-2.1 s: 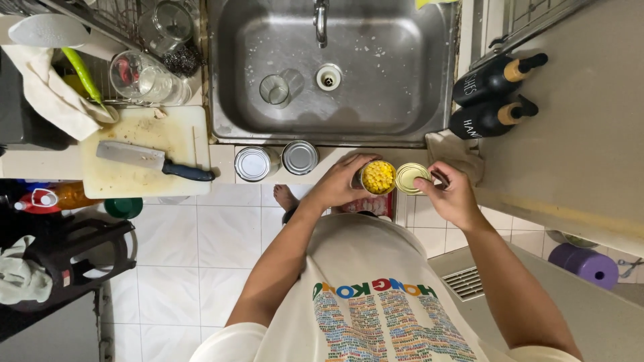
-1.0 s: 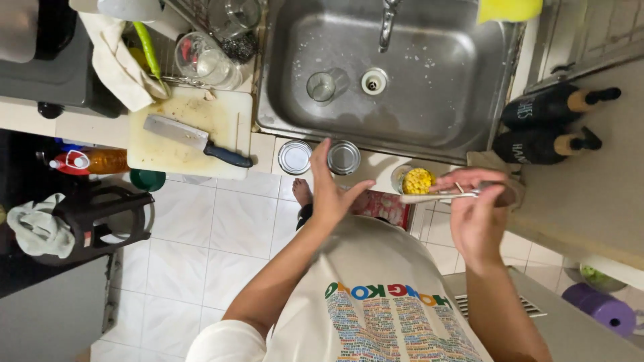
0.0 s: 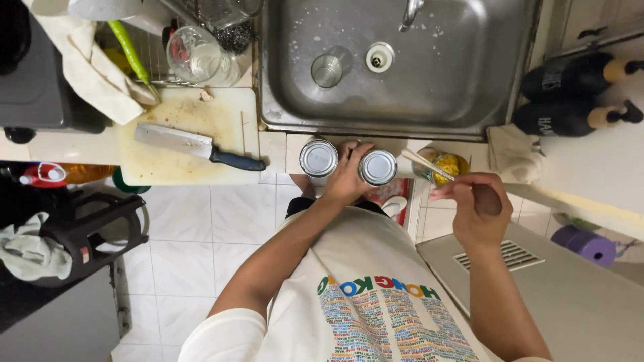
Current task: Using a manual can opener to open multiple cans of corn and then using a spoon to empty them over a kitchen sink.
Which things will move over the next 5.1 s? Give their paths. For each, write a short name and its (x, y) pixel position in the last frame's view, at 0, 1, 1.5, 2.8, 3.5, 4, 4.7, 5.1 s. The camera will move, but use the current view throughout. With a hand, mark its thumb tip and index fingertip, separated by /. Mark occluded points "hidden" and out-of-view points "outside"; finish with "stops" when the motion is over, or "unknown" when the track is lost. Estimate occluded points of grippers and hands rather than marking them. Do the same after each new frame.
corn can with green label: (376, 168) (385, 173) (378, 171) (376, 176) (371, 181) (370, 180) (369, 171) (369, 171)
metal spoon: (448, 176) (419, 181) (443, 191) hidden hidden hidden (409, 233) (372, 195)
left hand: (379, 185)/(371, 144) (378, 182)/(384, 154) (384, 181)/(379, 152) (378, 191)/(380, 155) (366, 198)/(376, 161) (368, 197)/(372, 160) (335, 215)/(340, 175) (327, 186)/(300, 141)
right hand: (453, 182)/(456, 182) (437, 184)/(437, 173) (464, 187)/(460, 178) (370, 197)/(396, 171) (412, 148)/(418, 150) (402, 157)/(398, 162) (450, 181)/(430, 170) (425, 172)/(406, 154)

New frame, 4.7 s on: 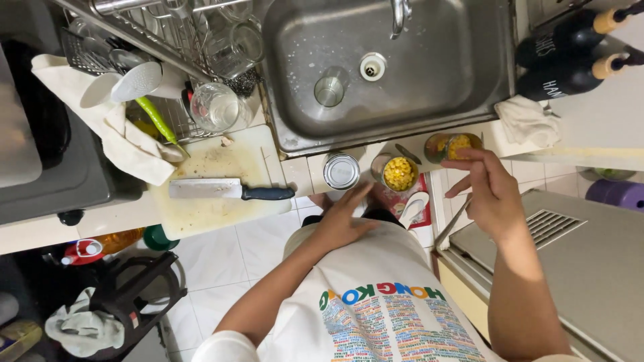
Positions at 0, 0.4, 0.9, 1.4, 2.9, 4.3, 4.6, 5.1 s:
corn can with green label: (341, 171) (341, 172) (348, 176) (348, 178) (345, 182) (342, 191) (347, 196) (340, 202)
metal spoon: (454, 220) (410, 192) (368, 162) hidden (368, 144) hidden (408, 222) (405, 208)
left hand: (373, 222)/(368, 183) (359, 196)/(324, 160) (359, 200)/(339, 159) (355, 201)/(340, 159) (350, 204)/(343, 163) (341, 202)/(337, 172) (341, 200)/(340, 174) (348, 227)/(344, 181)
right hand: (481, 162)/(457, 157) (457, 159)/(432, 147) (384, 159)/(369, 143) (359, 177)/(342, 169) (376, 102)/(367, 114) (351, 188)/(353, 181) (357, 191)/(359, 185) (350, 213)/(343, 171)

